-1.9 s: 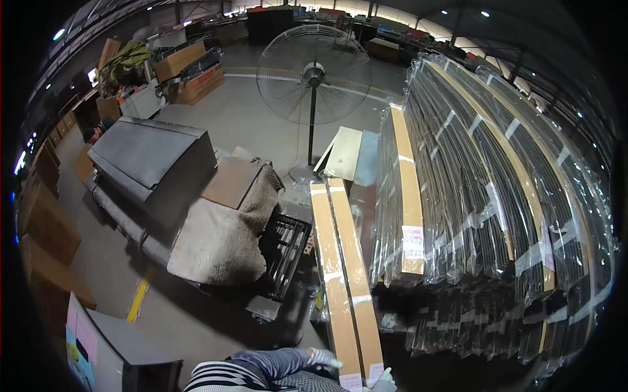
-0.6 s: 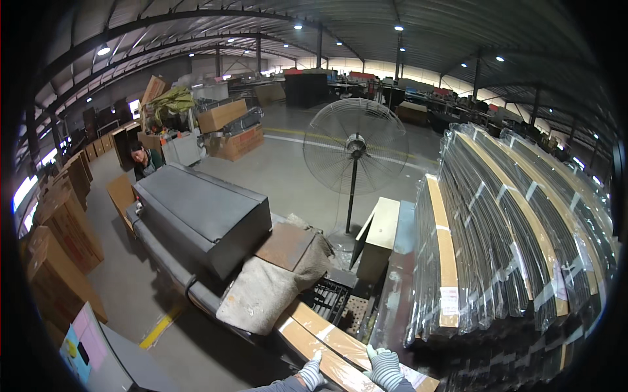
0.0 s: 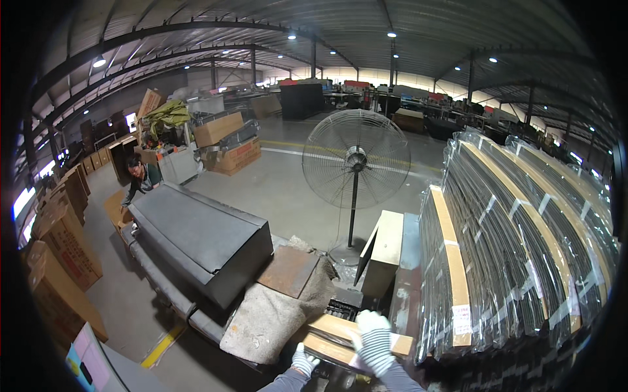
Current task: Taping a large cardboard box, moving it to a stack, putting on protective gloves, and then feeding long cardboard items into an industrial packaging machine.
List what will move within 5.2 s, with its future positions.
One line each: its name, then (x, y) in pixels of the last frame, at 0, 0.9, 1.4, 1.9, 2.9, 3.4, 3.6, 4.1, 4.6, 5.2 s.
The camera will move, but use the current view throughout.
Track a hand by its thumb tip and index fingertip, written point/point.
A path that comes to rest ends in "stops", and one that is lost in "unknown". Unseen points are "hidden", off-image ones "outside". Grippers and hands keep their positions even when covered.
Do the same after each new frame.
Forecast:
long plastic-wrapped cardboard pack: (452, 257) (419, 281) (386, 316) (385, 355) (350, 391) (341, 384) (326, 376) (346, 351) (324, 342) hidden
long plastic-wrapped cardboard pack: hidden (448, 280) (424, 289) (405, 348) (374, 377) (365, 370) (353, 365) (354, 328) (333, 326) hidden
long plastic-wrapped cardboard pack: hidden hidden (442, 274) (442, 274) (442, 274) (442, 274) (442, 274) (442, 274) (439, 276) (398, 303)
left hand: (303, 343)/(313, 344) (407, 339)/(411, 340) (372, 380)/(378, 381) outside outside (340, 388)/(344, 381) (331, 381)/(332, 374) (335, 354)/(345, 357) (391, 340)/(393, 347) (379, 372)/(382, 369)
right hand: (357, 335)/(367, 324) (425, 350)/(446, 333) (400, 368)/(428, 351) outside outside/(400, 379) (371, 389)/(379, 364) (361, 381)/(366, 357) (389, 331)/(403, 314) (411, 348)/(431, 340) (413, 349)/(436, 336)

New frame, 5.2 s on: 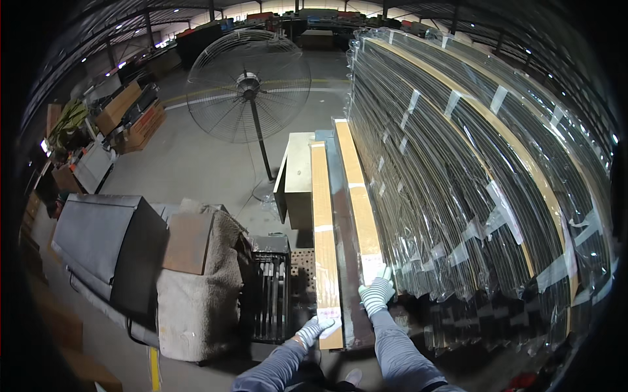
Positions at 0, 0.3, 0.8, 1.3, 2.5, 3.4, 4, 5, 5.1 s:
long plastic-wrapped cardboard pack: (325, 240) (328, 266) (315, 319) (304, 353) (294, 350) (272, 317) hidden hidden hidden
long plastic-wrapped cardboard pack: (359, 201) (347, 243) (337, 304) (320, 328) (306, 326) (273, 299) hidden hidden hidden
long plastic-wrapped cardboard pack: hidden (360, 214) (360, 214) (360, 214) (360, 214) (360, 214) (360, 214) (364, 283) (362, 284)
long plastic-wrapped cardboard pack: (476, 110) (476, 110) (476, 110) (476, 110) (476, 110) (481, 124) (317, 220) (334, 296) (333, 297)
left hand: (333, 322)/(336, 316) (349, 351)/(353, 342) (351, 355)/(353, 350) (365, 383)/(371, 381) (291, 346)/(299, 341) (327, 299)/(343, 296) (311, 302)/(321, 292) (367, 368)/(369, 360) (365, 362)/(368, 356)
right hand: (362, 288)/(383, 267) (359, 342)/(383, 318) (379, 376)/(402, 352) (387, 381)/(396, 353) (327, 345)/(320, 315) (542, 295)/(565, 271) (379, 310)/(391, 293) (391, 382)/(414, 354) (390, 380)/(415, 354)

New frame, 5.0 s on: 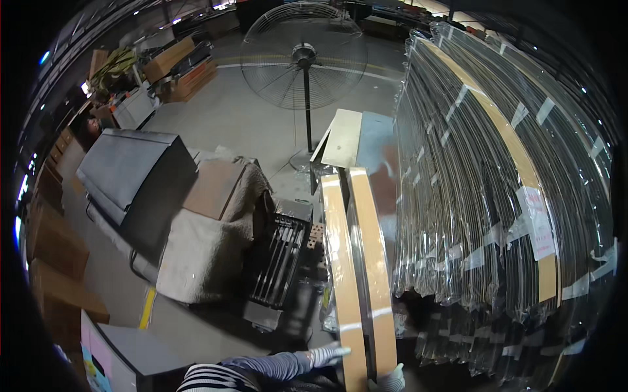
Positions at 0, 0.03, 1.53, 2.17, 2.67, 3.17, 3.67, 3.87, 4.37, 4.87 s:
long plastic-wrapped cardboard pack: (376, 269) (373, 271) (303, 281) (306, 273) (299, 248) hidden hidden hidden hidden hidden
long plastic-wrapped cardboard pack: (343, 274) (342, 276) (309, 293) (301, 297) (292, 266) hidden hidden hidden hidden hidden
long plastic-wrapped cardboard pack: (500, 125) (500, 125) (500, 125) (500, 125) (514, 117) (397, 163) (344, 241) (342, 241) (352, 279) (331, 303)
long plastic-wrapped cardboard pack: hidden hidden hidden hidden hidden (487, 136) (471, 120) (443, 162) (375, 273) (353, 293)
left hand: (352, 357)/(357, 349) (352, 350)/(357, 345) (299, 293)/(308, 293) (253, 277)/(263, 272) (317, 275)/(330, 281) (365, 266)/(387, 263) (340, 313)/(346, 307) (342, 318)/(350, 313) (356, 379)/(362, 369) (350, 348)/(353, 345)
right hand: (369, 379)/(401, 357) (370, 376)/(402, 358) (343, 330)/(349, 295) (304, 294)/(303, 267) (519, 286)/(551, 269) (477, 287)/(519, 261) (470, 259)/(499, 234) (410, 303)/(459, 273) (369, 381)/(391, 364) (369, 375)/(395, 349)

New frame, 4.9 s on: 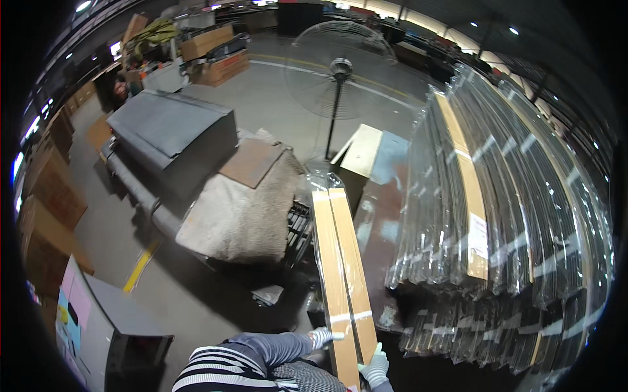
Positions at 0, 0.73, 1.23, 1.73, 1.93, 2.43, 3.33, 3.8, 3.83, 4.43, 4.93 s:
long plastic-wrapped cardboard pack: (335, 289) (302, 293) (300, 283) (314, 260) (311, 253) (297, 242) hidden hidden hidden hidden hidden
long plastic-wrapped cardboard pack: (355, 284) (317, 271) (311, 257) (327, 236) (327, 236) (327, 236) hidden hidden hidden hidden hidden
long plastic-wrapped cardboard pack: (545, 157) (545, 157) (545, 157) (545, 157) (545, 157) (516, 169) (360, 254) (337, 281) (340, 282) (316, 309) (306, 296)
long plastic-wrapped cardboard pack: (469, 176) (469, 176) (469, 176) (469, 176) (469, 176) (469, 176) (385, 237) (363, 272) (365, 274) (331, 288) (321, 274)
left hand: (343, 335)/(344, 334) (300, 286)/(309, 287) (296, 269)/(304, 270) (293, 260)/(294, 246) (327, 266)/(332, 276) (414, 237)/(445, 254) (351, 327)/(357, 319) (346, 317)/(346, 319) (347, 314)/(346, 315) (319, 308)/(327, 310) (298, 280)/(307, 283)
right hand: (354, 366)/(382, 345) (340, 315)/(353, 282) (332, 298)/(342, 265) (382, 234)/(397, 213) (556, 279)/(583, 275) (517, 316)/(554, 280) (357, 333)/(388, 317) (359, 362)/(392, 344) (360, 359)/(392, 340) (359, 337)/(372, 306) (340, 311)/(349, 282)

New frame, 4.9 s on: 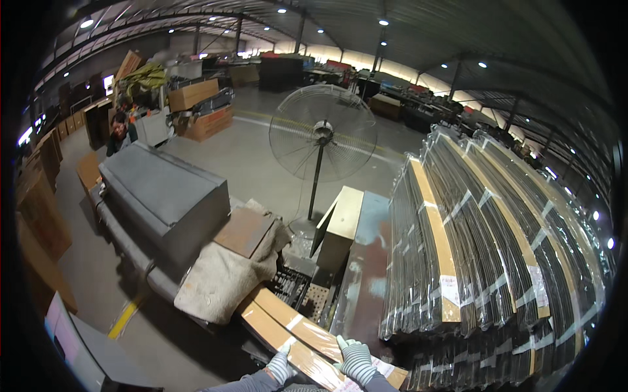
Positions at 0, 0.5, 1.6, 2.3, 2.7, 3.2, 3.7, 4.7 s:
long plastic-wrapped cardboard pack: (299, 355) (294, 330) hidden hidden hidden hidden hidden hidden
long plastic-wrapped cardboard pack: (314, 335) (316, 306) hidden hidden hidden hidden hidden hidden
long plastic-wrapped cardboard pack: (435, 227) (435, 227) (369, 277) (349, 308) (343, 337) (313, 360) (300, 334) (325, 318)
long plastic-wrapped cardboard pack: hidden hidden (436, 243) (376, 299) (365, 334) (325, 344) (300, 322) (317, 309)
left hand: (291, 341)/(299, 343) (267, 310)/(277, 310) (344, 348)/(348, 345) (343, 374)/(349, 372) (344, 373)/(346, 377) outside (296, 334)/(306, 333) (283, 305)/(291, 305)
right hand: (335, 366)/(341, 339) (315, 318)/(320, 300) (421, 319)/(441, 302) (355, 380)/(386, 362) outside outside/(381, 387) (334, 348)/(337, 332) (367, 292)/(382, 275)

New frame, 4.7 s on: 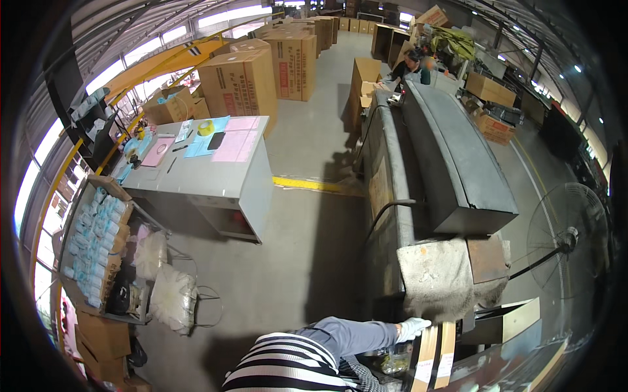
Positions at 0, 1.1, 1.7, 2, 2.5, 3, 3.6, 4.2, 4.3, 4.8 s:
long plastic-wrapped cardboard pack: hidden (498, 383) (474, 376) (446, 385) (425, 384) (386, 372) (394, 349) (414, 348) (424, 335) (428, 327)
long plastic-wrapped cardboard pack: hidden outside (508, 391) (452, 390) (432, 388) (394, 370) (419, 351) (433, 353) (446, 333) (445, 324)
left hand: (428, 322)/(429, 326) outside outside outside outside (372, 372)/(374, 375) (394, 330)/(398, 329) (413, 302)/(420, 311) (412, 299)/(410, 307) (435, 382)/(427, 387)
right hand: (478, 383)/(496, 384) outside outside outside outside outside (401, 388)/(431, 383) (430, 356)/(449, 349) (458, 363)/(473, 362) outside

